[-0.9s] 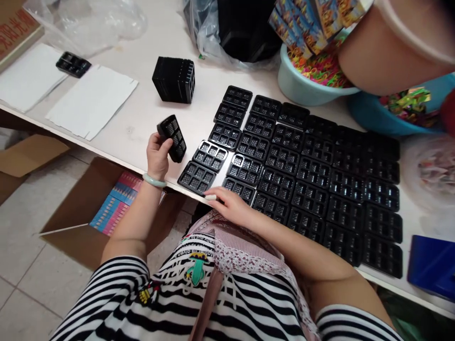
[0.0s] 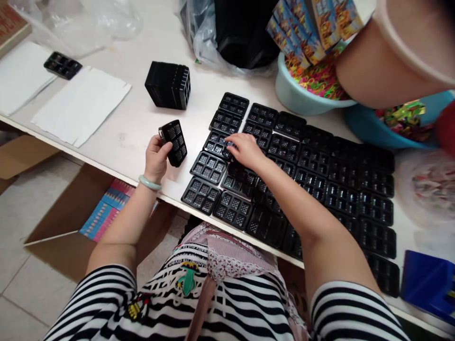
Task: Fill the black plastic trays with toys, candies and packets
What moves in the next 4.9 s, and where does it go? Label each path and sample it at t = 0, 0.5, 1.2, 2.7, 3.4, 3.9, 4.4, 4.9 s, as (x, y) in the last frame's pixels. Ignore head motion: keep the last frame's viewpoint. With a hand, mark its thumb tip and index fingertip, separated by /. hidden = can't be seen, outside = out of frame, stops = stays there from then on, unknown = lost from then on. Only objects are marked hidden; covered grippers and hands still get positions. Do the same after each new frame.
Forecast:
small stack of black trays: (173, 143) (204, 114) (189, 132) (216, 124) (170, 130) (182, 132) (158, 137) (171, 154)
left hand: (171, 144)/(166, 138) (206, 113)/(201, 110) (189, 128)/(183, 126) (214, 142)/(213, 127) (174, 131)/(168, 125) (188, 143)/(185, 137) (164, 139)/(158, 133) (174, 158)/(171, 153)
right hand: (228, 148)/(222, 141) (237, 122)/(234, 115) (237, 123)/(233, 114) (214, 133)/(216, 134) (208, 107)/(210, 108) (187, 135)/(191, 135) (191, 130)/(198, 135) (173, 147)/(185, 154)

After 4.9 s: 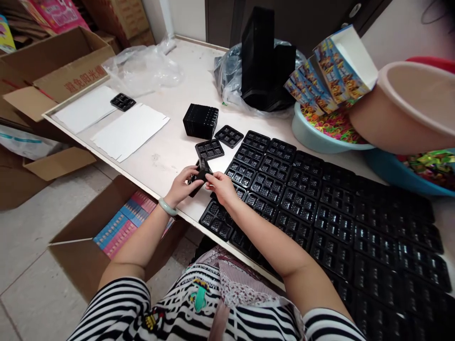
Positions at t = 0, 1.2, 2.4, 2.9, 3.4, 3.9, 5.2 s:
small stack of black trays: (199, 176) (161, 183) (186, 162) (166, 192) (178, 187) (181, 185) (150, 194)
black plastic tray: (210, 150) (210, 150) (216, 151) (217, 151) (221, 148) stops
black plastic tray: hidden (189, 197) (201, 180) stops
left hand: (201, 180)/(198, 175) (164, 183)/(159, 178) (188, 164)/(183, 159) (160, 190)/(157, 186) (173, 186)/(170, 183) (178, 184)/(174, 181) (147, 198)/(143, 192)
right hand: (203, 171)/(211, 177) (195, 201)/(204, 207) (223, 159)/(218, 154) (233, 142)/(231, 138) (228, 147)/(225, 139) (232, 145)/(229, 137) (196, 222)/(202, 223)

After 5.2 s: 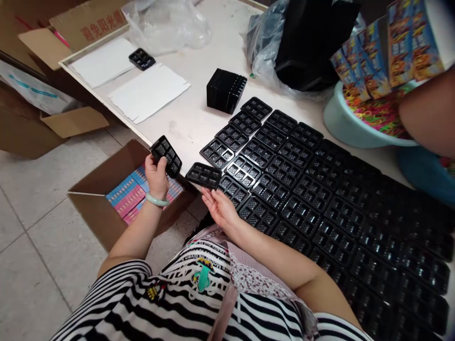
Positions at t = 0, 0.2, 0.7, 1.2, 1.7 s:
small stack of black trays: (166, 156) (172, 157) (180, 150) (199, 138) (197, 128)
left hand: (164, 158)/(159, 153) (168, 161)/(164, 156) (178, 152)/(174, 147) (199, 139)/(195, 133) (196, 126)/(191, 123)
right hand: (208, 190)/(213, 192) (198, 202)/(197, 197) (213, 184)/(206, 180) (234, 152)/(232, 145) (259, 119)/(255, 116)

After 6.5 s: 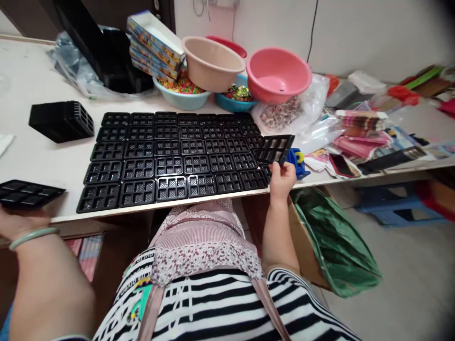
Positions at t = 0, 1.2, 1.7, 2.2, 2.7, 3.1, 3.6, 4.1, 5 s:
small stack of black trays: hidden hidden hidden outside outside outside (43, 174) (13, 173) (49, 167)
black plastic tray: (274, 149) (224, 169) (173, 162) (63, 168) (33, 207) (52, 209) (65, 205) stops
right hand: (274, 162)/(278, 165) (230, 179)/(236, 179) (186, 168)/(192, 170) (65, 162)/(85, 166) (65, 211)/(58, 215) (75, 209)/(71, 217) (45, 175)/(51, 174) (76, 157)/(78, 156) (64, 163)/(73, 165)

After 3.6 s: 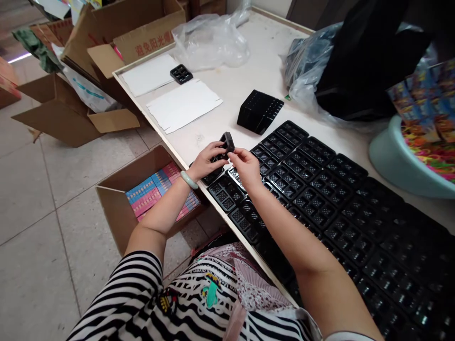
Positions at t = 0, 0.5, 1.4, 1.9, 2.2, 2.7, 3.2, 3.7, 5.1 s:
small stack of black trays: (223, 147) (214, 132) (227, 138) (226, 149) (228, 152) stops
black plastic tray: hidden (239, 136) (241, 132) (237, 135) (237, 136) (240, 136) (242, 133) (249, 131) (249, 131)
large stack of black trays: (259, 112) (259, 112) (259, 112) (259, 112) (259, 112) (259, 112) (259, 112) (262, 106) (280, 89)
left hand: (227, 163)/(228, 154) (216, 135)/(214, 131) (229, 148)/(230, 146) (218, 159)/(224, 162) (222, 151)/(227, 154) (220, 157)/(223, 143) (222, 146)/(224, 138) (263, 122)/(275, 108) (285, 102)/(291, 88)
right hand: (226, 153)/(228, 152) (244, 142)/(248, 145) (237, 145)/(238, 149) (246, 143)/(240, 141) (248, 143)/(240, 144) (246, 147)/(241, 146) (249, 141)/(244, 140) (271, 119)/(269, 110) (335, 114)/(345, 104)

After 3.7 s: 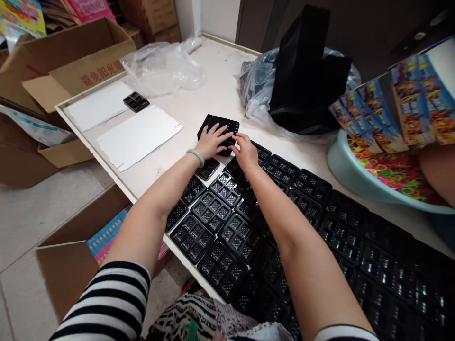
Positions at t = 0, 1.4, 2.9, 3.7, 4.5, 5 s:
large stack of black trays: (219, 134) (236, 114) stops
thin stack of black trays: hidden (279, 122) (196, 159) (215, 160) (182, 149) (162, 163)
black plastic tray: hidden hidden (223, 158) (225, 138) stops
left hand: (224, 149)/(233, 134) (243, 126)/(246, 112) (201, 168)/(200, 160) (215, 174)/(216, 168) (187, 157)/(186, 152) (168, 171)/(176, 166)
right hand: (230, 146)/(227, 137) (285, 140)/(292, 129) (230, 157)/(239, 167) (213, 164)/(221, 170) (216, 167)/(217, 165) (227, 152)/(221, 149)

